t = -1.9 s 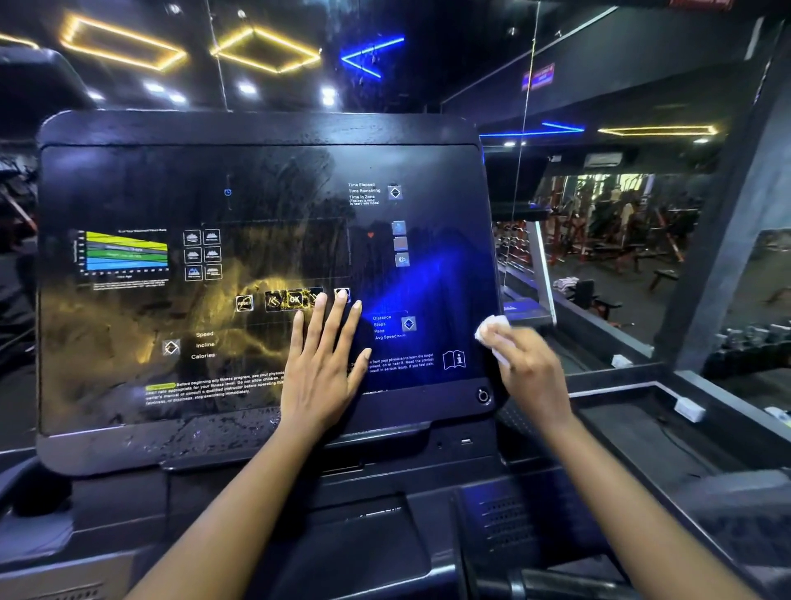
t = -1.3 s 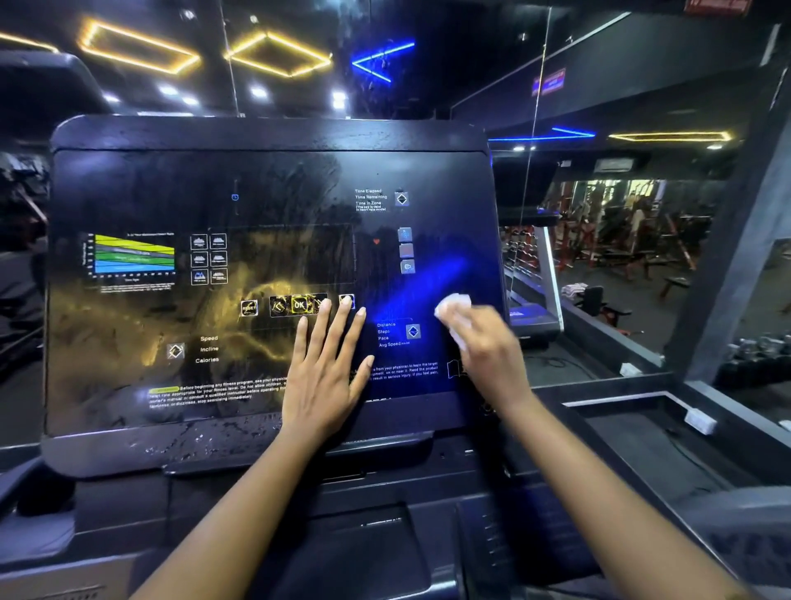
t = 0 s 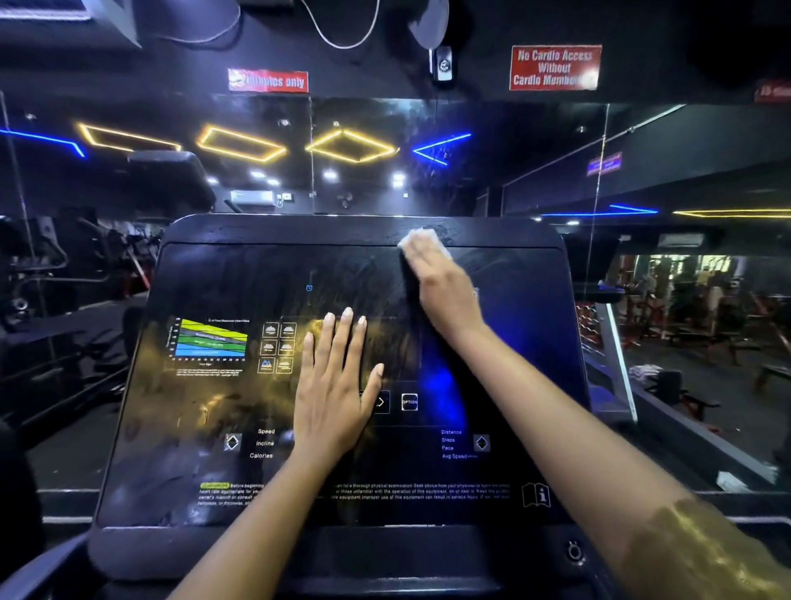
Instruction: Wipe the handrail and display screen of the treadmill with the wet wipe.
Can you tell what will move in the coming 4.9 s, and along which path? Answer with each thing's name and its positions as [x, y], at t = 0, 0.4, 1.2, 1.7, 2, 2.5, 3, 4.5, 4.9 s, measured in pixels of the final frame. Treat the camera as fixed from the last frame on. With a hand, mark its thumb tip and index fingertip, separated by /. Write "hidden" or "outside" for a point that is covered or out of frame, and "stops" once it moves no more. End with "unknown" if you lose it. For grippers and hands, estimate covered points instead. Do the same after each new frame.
white wet wipe: [418, 239] [404, 328] [440, 272] [513, 243] [551, 318] [532, 248] [528, 285] [506, 422] [494, 366]
left hand: [374, 362]/[353, 319] [374, 361]/[354, 320] [410, 355]/[390, 311] [427, 367]/[406, 324] [428, 365]/[405, 324] [429, 363]/[406, 324] [426, 370]/[405, 324] [424, 369]/[407, 327] [401, 433]/[392, 379]
right hand: [416, 274]/[405, 253] [437, 328]/[413, 312] [469, 291]/[436, 276] [542, 272]/[510, 248] [581, 361]/[548, 331] [555, 268]/[534, 251] [557, 299]/[529, 282] [535, 443]/[502, 424] [511, 393]/[488, 376]

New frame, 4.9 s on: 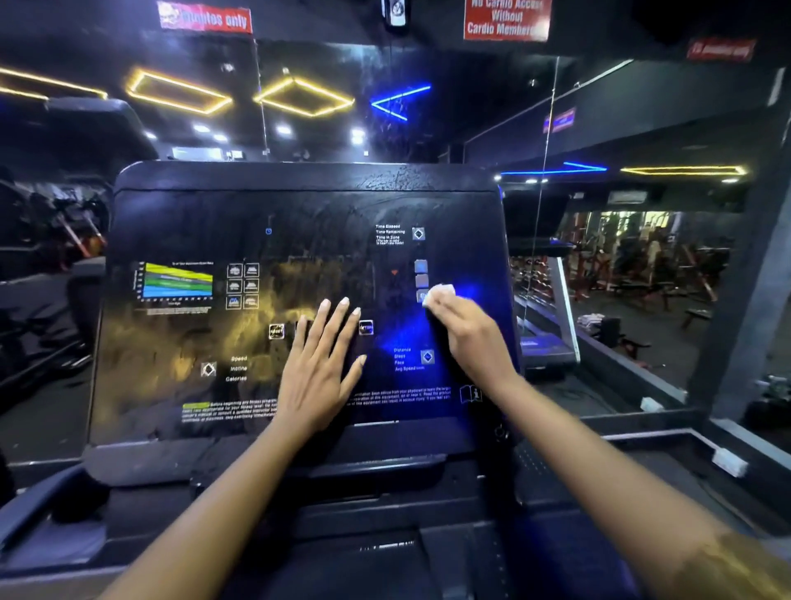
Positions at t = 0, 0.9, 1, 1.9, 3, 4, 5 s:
white wet wipe: [438, 294] [370, 381] [369, 397] [319, 296] [276, 280] [203, 390] [130, 416]
left hand: [359, 354]/[350, 310] [319, 388]/[306, 348] [317, 388]/[304, 347] [216, 369]/[201, 331] [131, 365]/[109, 321] [121, 369]/[89, 332] [66, 371]/[83, 331]
right hand: [451, 315]/[433, 304] [384, 393]/[364, 389] [385, 396]/[365, 394] [336, 295]/[316, 292] [285, 297]/[273, 285] [217, 406]/[193, 396] [141, 433]/[128, 426]

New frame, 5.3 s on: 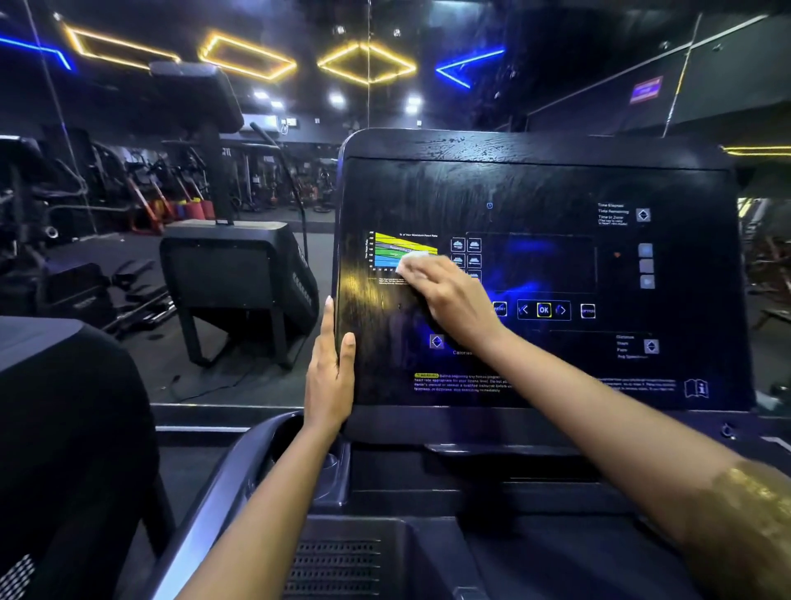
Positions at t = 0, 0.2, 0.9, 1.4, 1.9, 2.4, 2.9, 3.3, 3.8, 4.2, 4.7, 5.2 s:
white wet wipe: [410, 262] [395, 350] [407, 393] [446, 446] [611, 450] [490, 407] [636, 437] [581, 483] outside outside outside outside
left hand: [349, 333]/[328, 295] [350, 333]/[328, 296] [358, 331]/[328, 296] [446, 460]/[439, 403] [480, 487]/[474, 435] [478, 488]/[472, 437] [481, 491]/[472, 438] [514, 599]/[503, 498] outside/[466, 568] outside/[463, 566] outside/[483, 578] outside/[492, 588]
right hand: [418, 286]/[401, 273] [405, 372]/[386, 363] [417, 411]/[397, 399] [470, 457]/[448, 440] [631, 463]/[606, 449] [519, 433]/[492, 419] [658, 468]/[629, 442] [612, 500]/[567, 468] outside outside outside outside

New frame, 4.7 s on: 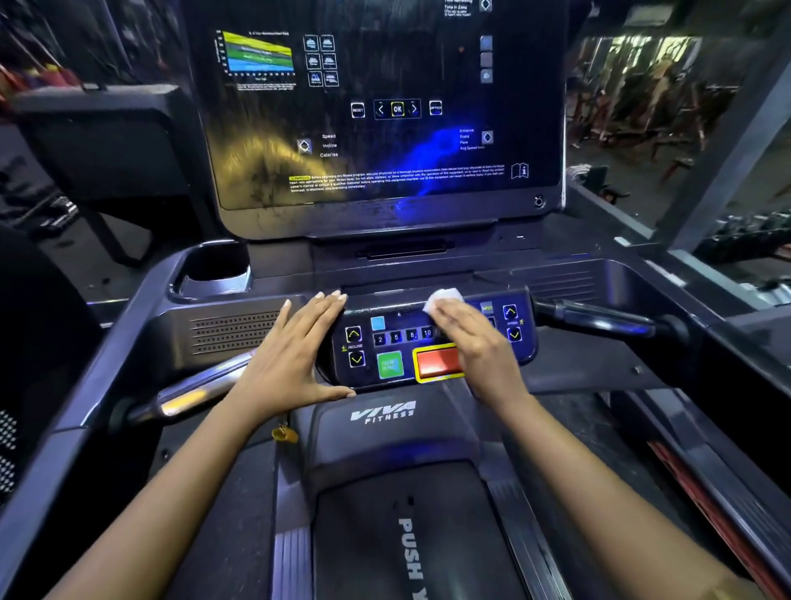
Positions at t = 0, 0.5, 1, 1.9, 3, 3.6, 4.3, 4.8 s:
white wet wipe: [442, 299] [528, 315] [497, 354] [448, 322] [373, 349] [438, 358] [464, 380] [411, 355]
left hand: [358, 394]/[342, 298] [363, 403]/[351, 306] [372, 398]/[353, 306] [365, 401]/[353, 306] [368, 396]/[352, 306] [365, 397]/[350, 303] [365, 397]/[352, 303] [382, 381]/[352, 298]
right hand: [465, 330]/[437, 304] [542, 351]/[522, 321] [509, 365]/[497, 341] [446, 350]/[438, 323] [384, 369]/[365, 351] [451, 389]/[427, 360] [470, 402]/[462, 363] [431, 376]/[403, 348]

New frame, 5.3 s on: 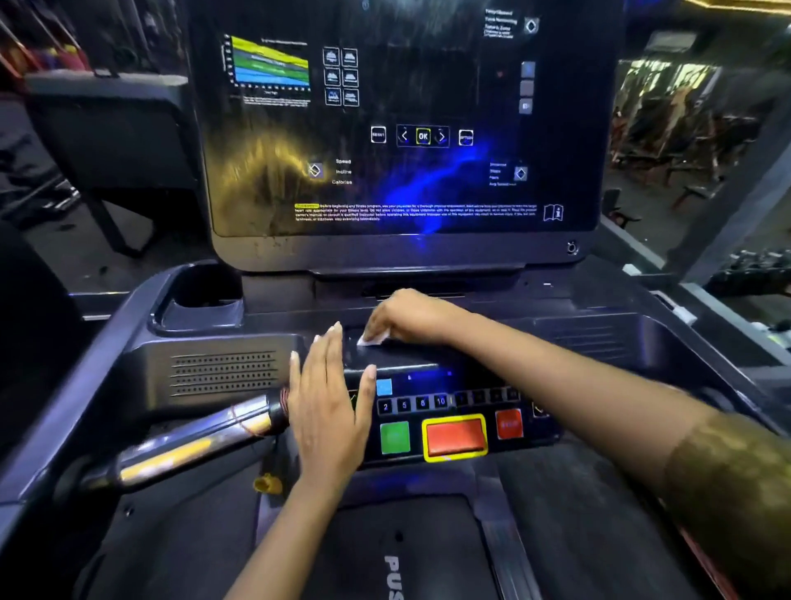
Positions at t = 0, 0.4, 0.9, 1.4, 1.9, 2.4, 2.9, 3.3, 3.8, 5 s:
white wet wipe: [372, 338] [403, 334] [490, 335] [476, 331] [389, 325] [365, 347] [452, 330] [427, 344] [393, 359] [466, 369]
left hand: [365, 360]/[334, 326] [364, 360]/[338, 328] [364, 360]/[338, 330] [363, 360]/[339, 329] [362, 358]/[336, 329] [362, 358]/[336, 329] [362, 359]/[338, 330] [360, 360]/[338, 331] [362, 360]/[340, 331] [385, 470]/[355, 351]
right hand: [386, 330]/[365, 334] [422, 331]/[395, 333] [508, 329]/[475, 336] [492, 326]/[461, 324] [385, 329]/[378, 323] [385, 343]/[350, 347] [467, 323]/[440, 326] [449, 337]/[412, 338] [428, 354]/[383, 351] [469, 434]/[452, 375]

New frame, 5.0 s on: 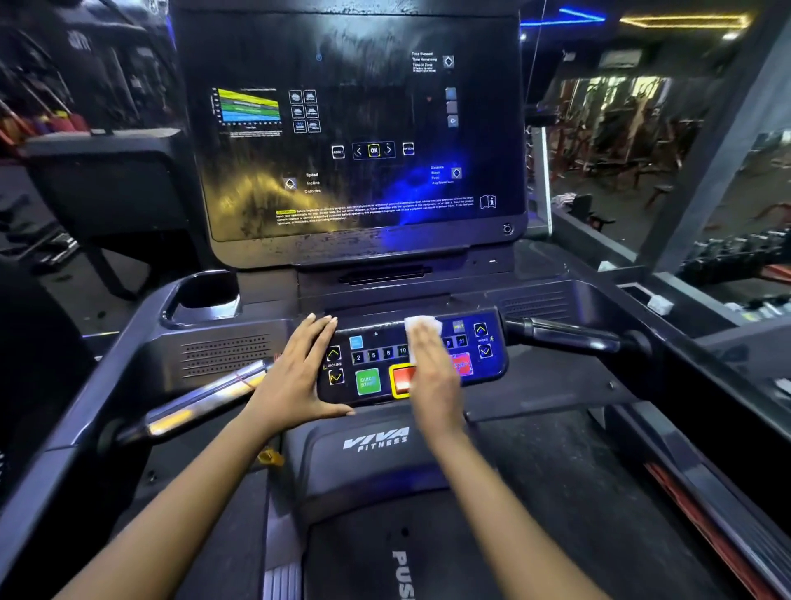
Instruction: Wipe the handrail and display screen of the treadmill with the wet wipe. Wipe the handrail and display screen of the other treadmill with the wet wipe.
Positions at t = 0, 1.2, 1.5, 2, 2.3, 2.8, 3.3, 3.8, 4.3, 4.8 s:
white wet wipe: [423, 327] [408, 376] [420, 415] [545, 507] outside hidden hidden hidden hidden hidden
left hand: [361, 406]/[332, 321] [358, 409]/[332, 324] [351, 401]/[337, 326] [473, 479]/[486, 419] [606, 590]/[612, 522] outside unknown
right hand: [430, 379]/[413, 332] [412, 440]/[392, 387] [440, 439]/[418, 394] [555, 511]/[551, 490] outside unknown

